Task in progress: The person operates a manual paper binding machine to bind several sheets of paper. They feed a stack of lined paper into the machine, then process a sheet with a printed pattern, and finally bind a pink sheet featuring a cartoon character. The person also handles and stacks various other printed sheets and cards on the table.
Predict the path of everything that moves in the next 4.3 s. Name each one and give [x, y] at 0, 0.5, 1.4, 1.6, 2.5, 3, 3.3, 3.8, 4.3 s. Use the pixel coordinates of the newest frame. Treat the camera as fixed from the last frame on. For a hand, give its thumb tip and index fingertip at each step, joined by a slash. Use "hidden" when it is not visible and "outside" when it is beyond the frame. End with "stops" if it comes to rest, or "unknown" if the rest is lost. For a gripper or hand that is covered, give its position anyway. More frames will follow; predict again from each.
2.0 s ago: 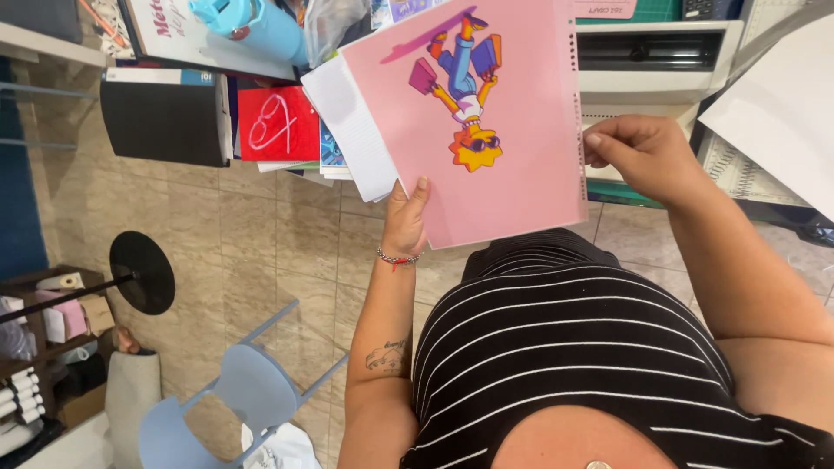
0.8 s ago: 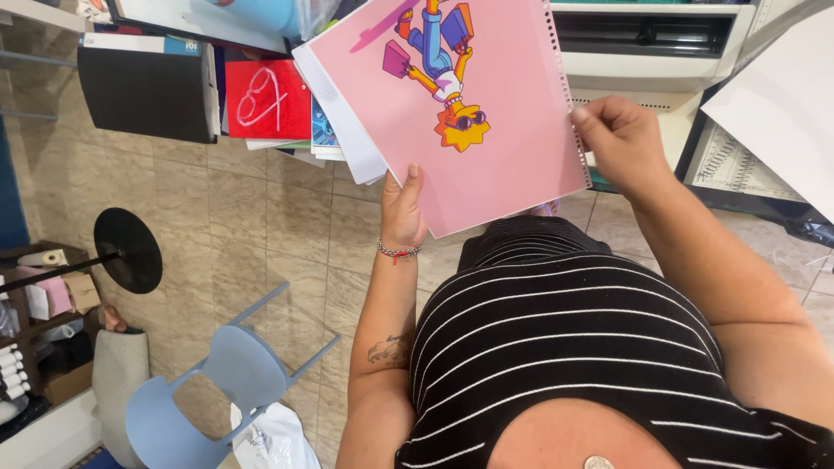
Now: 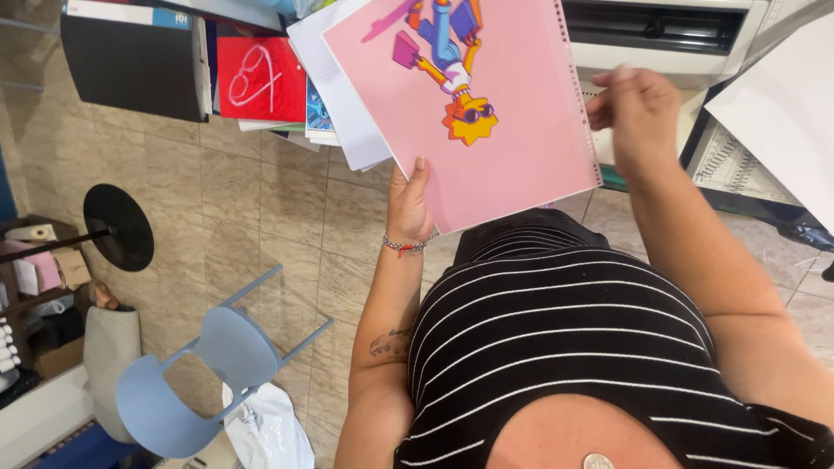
pink Lisa Simpson cover: [469, 89] [461, 81] [457, 87] [458, 89] [464, 99] [470, 107] [494, 99] [554, 79] [553, 107]
left hand: [420, 159]/[416, 136] [424, 154]/[419, 131] [421, 163]/[416, 139] [420, 163]/[415, 140] [426, 169]/[423, 147] [432, 174]/[432, 155] [465, 167]/[463, 153] [464, 152]/[459, 147] [458, 173]/[454, 169]
right hand: [615, 74]/[591, 89] [608, 106]/[608, 87] [639, 73]/[626, 80] [595, 112]/[590, 106] [567, 101]/[568, 101] [552, 100]/[551, 95] [600, 144]/[598, 135] [712, 70]/[701, 51] [697, 67]/[676, 50]

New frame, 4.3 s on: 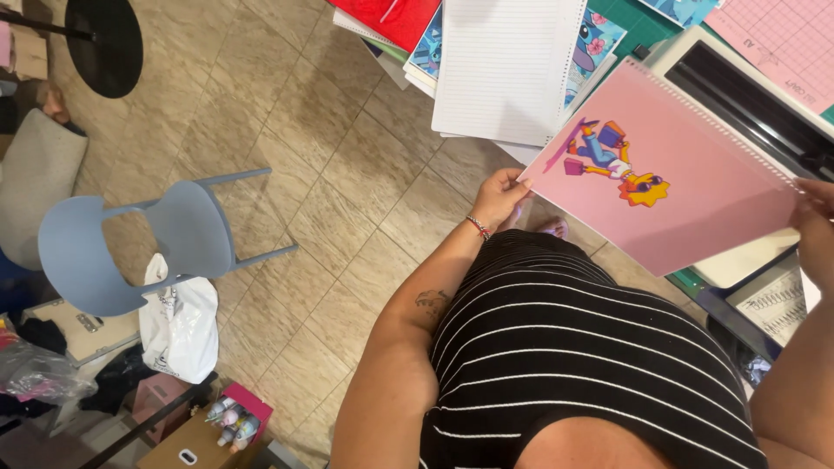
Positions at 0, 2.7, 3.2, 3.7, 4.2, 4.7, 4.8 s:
pink Lisa Simpson cover: [658, 169] [540, 111] [520, 94] [522, 84] [512, 77] [512, 86] [511, 85]
stack of lined paper: [506, 59] [506, 59] [506, 59] [513, 91] [513, 88] [501, 93] [500, 91]
left hand: [531, 183]/[528, 177] [486, 157]/[483, 148] [467, 174]/[450, 153] [468, 130]/[457, 124] [470, 125]/[471, 126] [453, 120]/[466, 135] [454, 121]/[464, 132]
right hand: [805, 205]/[797, 179] [615, 14]/[596, 24] unknown

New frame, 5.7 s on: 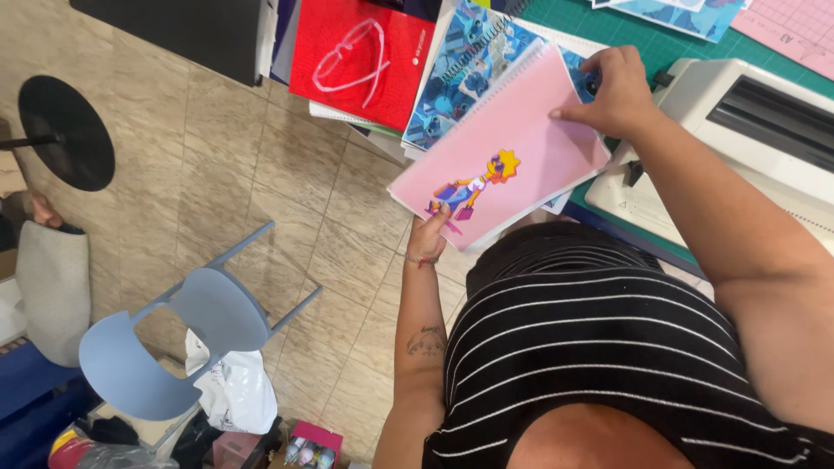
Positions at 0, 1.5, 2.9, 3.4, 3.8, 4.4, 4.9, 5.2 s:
pink Lisa Simpson cover: [502, 150] [540, 123] [511, 144] stops
stack of lined paper: [521, 214] [646, 137] [685, 273] hidden hidden hidden hidden hidden
left hand: [448, 204]/[447, 183] [455, 174]/[447, 169] [471, 191]/[478, 186] [481, 234]/[492, 243] [624, 244]/[614, 251] outside outside outside
right hand: [552, 116]/[584, 73] [612, 105]/[622, 88] [784, 308]/[779, 298] outside outside outside outside outside

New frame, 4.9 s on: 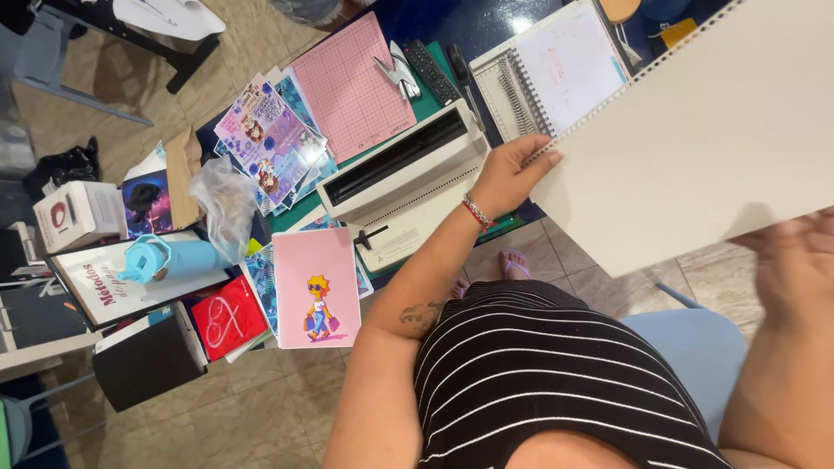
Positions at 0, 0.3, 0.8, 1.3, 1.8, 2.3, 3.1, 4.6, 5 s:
pink Homer Simpson cover with white back: [704, 143] [686, 196] [631, 271] [507, 263] [477, 384] [448, 399] [424, 349] [413, 276] [383, 288]
left hand: [556, 156]/[559, 153] [517, 184]/[531, 176] [478, 279]/[478, 229] [451, 292]/[454, 269] [437, 353]/[424, 314] [444, 353]/[445, 352] [349, 296]/[357, 296] [364, 303]/[359, 288] [343, 309]/[340, 297]
right hand: [787, 211]/[782, 197] [737, 250]/[780, 215] [690, 335]/[711, 330] [550, 382]/[610, 361] [476, 330]/[475, 322] [471, 332]/[472, 327] [510, 329]/[513, 306] [530, 287]/[532, 284] [486, 304]/[491, 304]

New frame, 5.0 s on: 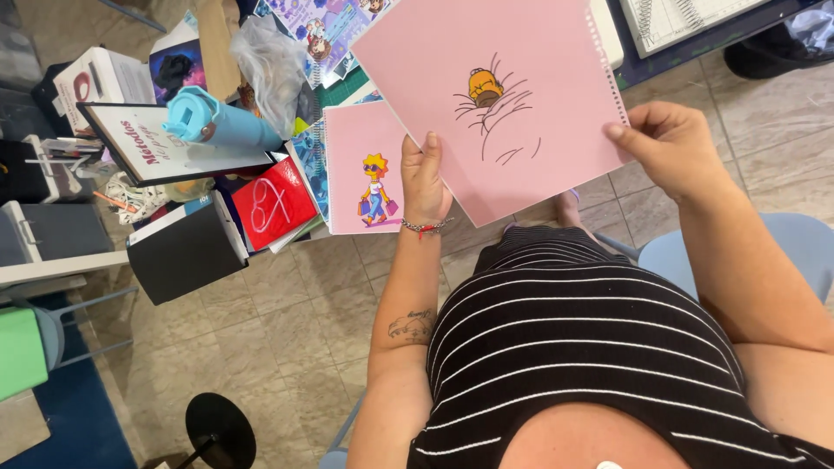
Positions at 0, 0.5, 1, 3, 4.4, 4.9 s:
pink Lisa Simpson cover: [369, 169] [369, 169] [369, 169] [384, 158] [390, 157] [359, 155]
pink Homer Simpson cover with white back: [495, 91] [451, 101] [460, 107] [548, 109] hidden hidden
left hand: [431, 137]/[428, 123] [396, 151]/[395, 147] [406, 164]/[402, 170] [397, 217]/[401, 218] [407, 211]/[419, 221] [314, 229]/[342, 216]
right hand: [611, 125]/[616, 127] [589, 127]/[591, 140] [556, 108]/[557, 106] [609, 104]/[609, 122] [411, 155]/[425, 142] [387, 152]/[398, 139]

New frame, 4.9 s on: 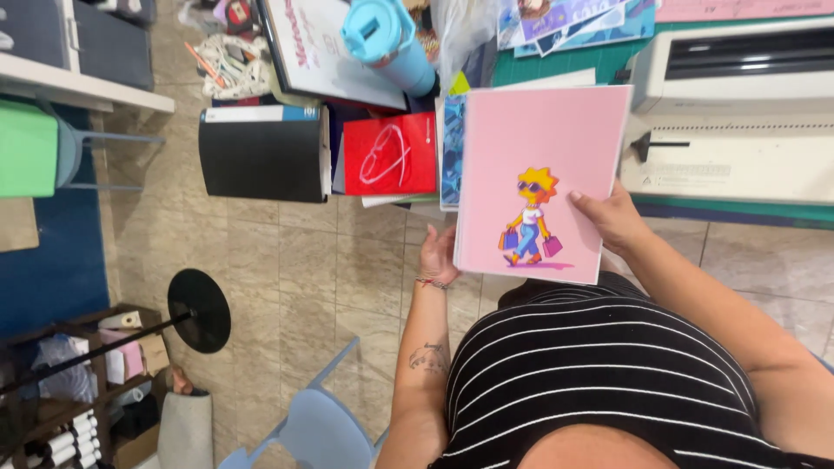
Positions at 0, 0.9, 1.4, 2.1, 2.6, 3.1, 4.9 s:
pink Lisa Simpson cover: [540, 182] [506, 140] [508, 125] outside stops
purple religious cartoon sheets: [567, 13] outside outside outside [518, 96] [494, 94] hidden
blue Snoopy sheet: hidden [584, 14] [592, 28] [507, 72] [422, 116] [385, 100] [469, 84]
left hand: [429, 220]/[463, 220] [464, 169]/[453, 172] [459, 158]/[441, 151] [553, 62]/[565, 16] [472, 146]/[470, 132] [461, 137]/[446, 127] [418, 123]/[412, 110]
right hand: [566, 189]/[582, 179] outside outside [694, 26]/[676, 3] outside/[765, 140] outside/[813, 171] unknown

